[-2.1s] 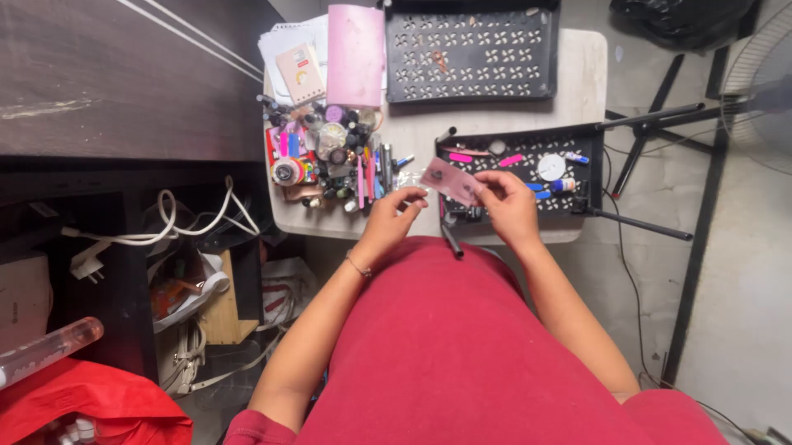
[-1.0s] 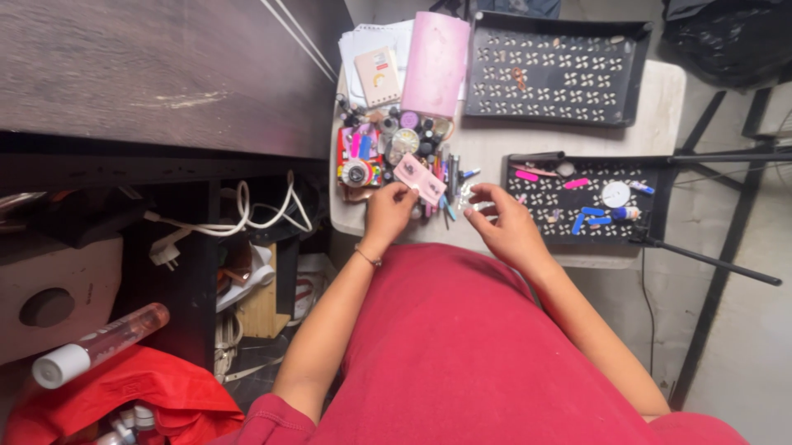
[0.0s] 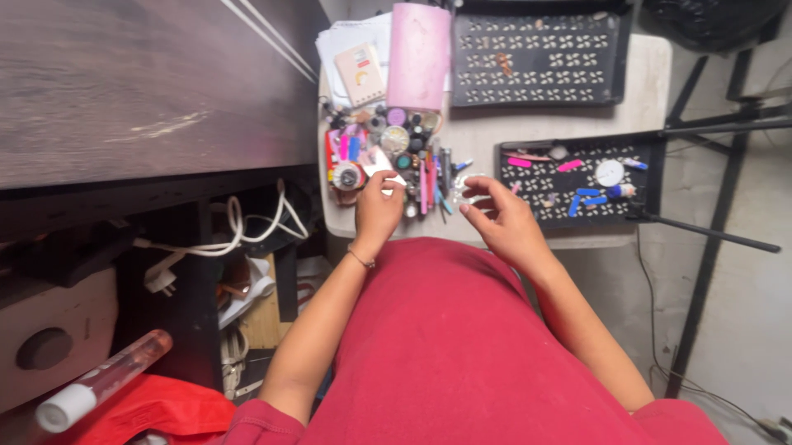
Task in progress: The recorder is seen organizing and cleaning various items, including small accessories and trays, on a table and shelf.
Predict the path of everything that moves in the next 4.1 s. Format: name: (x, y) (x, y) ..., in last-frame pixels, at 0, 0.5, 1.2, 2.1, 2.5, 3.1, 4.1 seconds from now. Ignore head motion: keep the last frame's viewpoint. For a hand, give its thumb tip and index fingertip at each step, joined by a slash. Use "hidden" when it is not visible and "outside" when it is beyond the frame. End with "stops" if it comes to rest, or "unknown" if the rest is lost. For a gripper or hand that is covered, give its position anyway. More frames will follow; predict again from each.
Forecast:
round white-based jar: (609, 172) (609, 172) (609, 172) (621, 164) (617, 160) (566, 175) (359, 158)
left hand: (399, 184)/(395, 174) (485, 188)/(481, 179) (550, 190)/(551, 182) (550, 193)/(545, 188) (542, 198)/(538, 192) (545, 203)/(543, 194) (347, 166)/(345, 170)
right hand: (465, 207)/(466, 183) (605, 185)/(609, 174) (642, 184)/(676, 150) (629, 179)/(653, 152) (624, 172)/(648, 148) (587, 193)/(601, 160) (437, 203)/(438, 184)

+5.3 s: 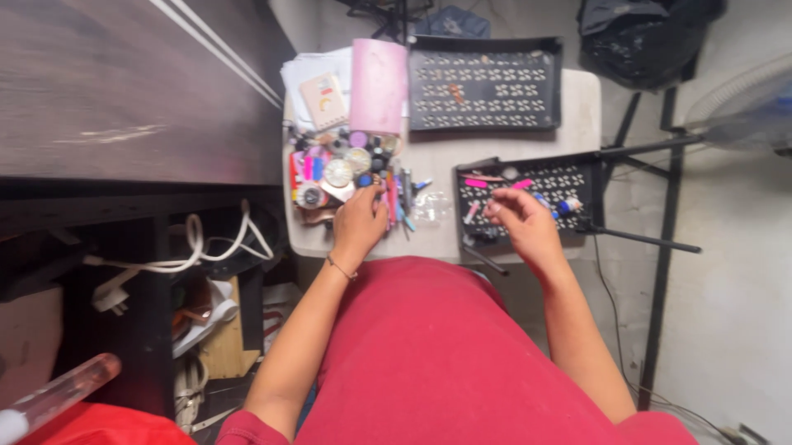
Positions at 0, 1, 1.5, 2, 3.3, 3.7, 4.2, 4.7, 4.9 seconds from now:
small blue-capped bottle: (568, 205) (561, 199) (501, 204) (447, 229) (369, 181) (359, 184) (332, 176) stops
pair of blue-and-pink clips: (531, 217) (531, 217) (531, 217) (531, 217) (531, 217) (531, 217) (531, 217) (508, 219) (509, 215)
left hand: (382, 204)/(382, 191) (464, 221)/(462, 212) (483, 233)/(477, 215) (457, 256)/(452, 233) (362, 198)/(356, 181) (358, 209)/(354, 192) (421, 239)/(424, 228) (437, 239)/(441, 228) (442, 239)/(444, 229)
right hand: (495, 206)/(493, 195) (574, 205)/(589, 187) (529, 210)/(530, 196) (459, 241)/(459, 228) (469, 258)/(474, 240) (499, 244)/(502, 231) (529, 224)/(541, 210) (509, 232)/(533, 204) (515, 229)/(530, 210)

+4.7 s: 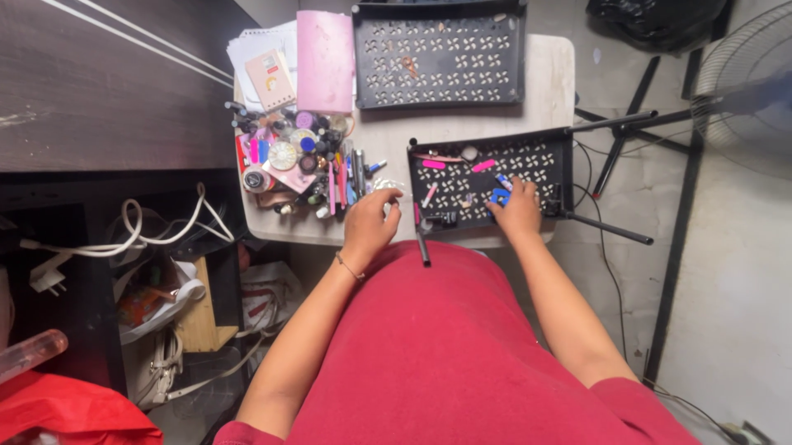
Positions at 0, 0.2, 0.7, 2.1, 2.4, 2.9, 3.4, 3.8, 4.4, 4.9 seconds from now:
pair of blue-and-pink clips: (500, 195) (502, 192) hidden (323, 150) (335, 152) (344, 133) stops
blue-and-pink clip: (524, 197) (524, 197) (524, 197) (524, 197) (524, 197) (524, 197) (524, 197) (524, 197) (524, 197) (500, 183)
left hand: (395, 206)/(400, 196) (400, 206)/(404, 197) (402, 207)/(405, 197) (295, 212)/(277, 174) (257, 209)/(254, 183) (249, 208)/(256, 198) (291, 200)/(299, 189) (357, 188)/(366, 180) (388, 190)/(395, 180) (387, 187)/(391, 178)
right hand: (488, 206)/(515, 176) (495, 203)/(513, 183) (502, 202)/(510, 195) (313, 154)/(308, 143) (325, 153)/(322, 145) (336, 159)/(337, 160) (372, 170)/(378, 154) (519, 178)/(536, 168) (510, 190)/(530, 168) (502, 187)/(505, 180)

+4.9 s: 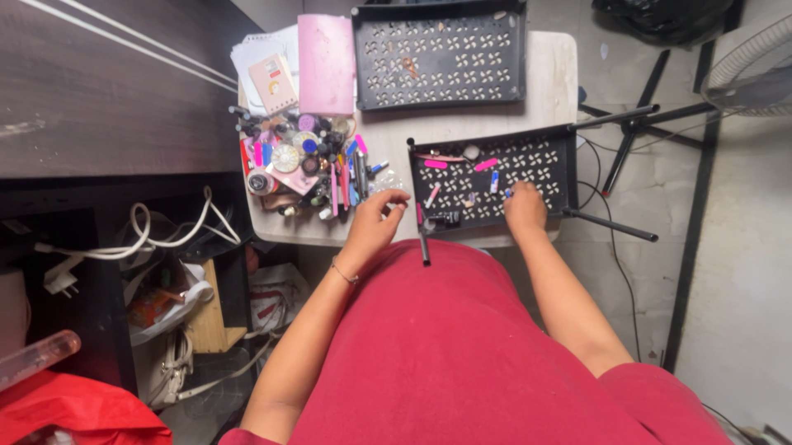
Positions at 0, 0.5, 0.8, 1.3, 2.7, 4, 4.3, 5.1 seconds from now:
blue-and-pink clip: (509, 192) hidden hidden hidden (405, 159) stops
black hair claw clip: (448, 219) (448, 219) (448, 219) (425, 208) hidden hidden hidden hidden
black makeup pencil: hidden hidden hidden (404, 191) (397, 165) stops
left hand: (402, 206)/(405, 196) (384, 209)/(387, 199) (362, 212)/(366, 202) (343, 219)/(346, 209) (318, 216)/(323, 207) (449, 205)/(447, 203) (446, 207)/(447, 198) (379, 213)/(378, 210)
right hand: (512, 197)/(515, 190) (509, 192)/(514, 187) (506, 190)/(506, 187) (433, 191)/(429, 185) (364, 205)/(374, 185) (508, 207)/(515, 198) (514, 203)/(511, 200) (439, 205)/(441, 198)

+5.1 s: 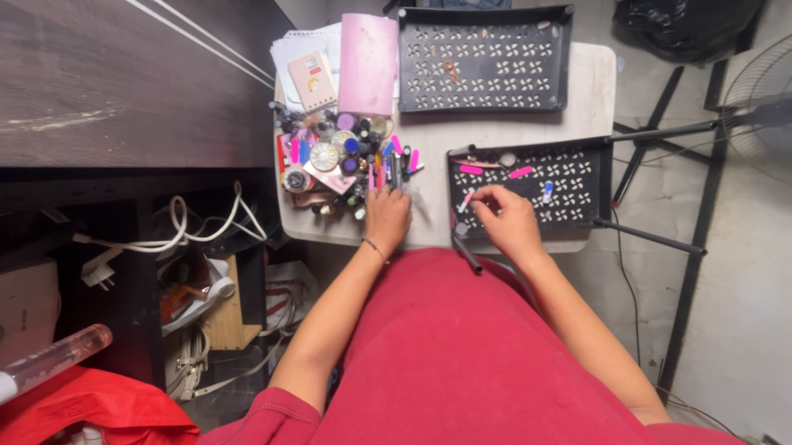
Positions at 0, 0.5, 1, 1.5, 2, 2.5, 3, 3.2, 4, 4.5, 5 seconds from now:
small blue-and-white tube: (547, 192) (547, 192) (547, 192) (569, 196) (584, 189) (550, 187) (526, 201) (510, 203) (470, 188) (446, 179) (446, 179)
thin pink makeup brush: (479, 163) (479, 163) (479, 163) (479, 163) (479, 163) (479, 163) (479, 163) (479, 163) (508, 165) (513, 178) (492, 199)
left hand: (406, 210)/(405, 207) (398, 213)/(406, 207) (396, 221)/(398, 206) (409, 212)/(415, 202) (459, 226)/(465, 217) (496, 219)/(497, 211) (521, 208)/(512, 190) (505, 206)/(496, 196) (454, 187)/(449, 174) (461, 198)/(449, 185) (459, 225)/(454, 213)
right hand: (474, 202)/(475, 196) (438, 179)/(433, 177) (449, 196)/(440, 190) (565, 202)/(574, 193) (572, 196)/(585, 183) (542, 192)/(551, 183) (520, 207)/(529, 198) (522, 205)/(525, 193) (528, 177)/(531, 167) (525, 190)/(526, 189) (506, 216)/(500, 215)

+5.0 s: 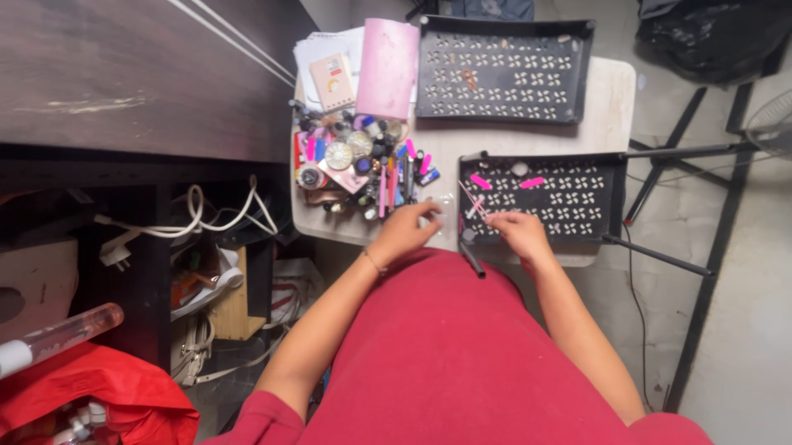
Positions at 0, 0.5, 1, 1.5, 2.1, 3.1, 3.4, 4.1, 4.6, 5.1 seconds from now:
thin pink makeup brush: (474, 201) (442, 186) (429, 168) stops
blue-and-pink clip: (532, 183) (532, 183) (532, 183) (514, 191) hidden hidden hidden (442, 197) stops
small grey-lidded pot: (520, 169) (520, 169) (520, 169) (520, 169) (506, 170) (457, 202) (447, 198) (430, 196) stops
left hand: (440, 225)/(438, 213) (421, 238)/(422, 218) (405, 233)/(408, 219) (410, 230)/(413, 217) (415, 236)/(417, 223) (423, 239)/(425, 223) (418, 240)/(421, 222) (420, 241)/(424, 226) (426, 243)/(430, 229) (429, 244)/(431, 231)
right hand: (493, 221)/(488, 220) (444, 198)/(444, 198) (441, 199)/(438, 192) (502, 199)/(526, 187) (501, 176)/(514, 163) (456, 211)/(458, 196) (446, 206)/(448, 193) (495, 219)/(498, 209) (478, 225)/(477, 216) (466, 234)/(466, 213)

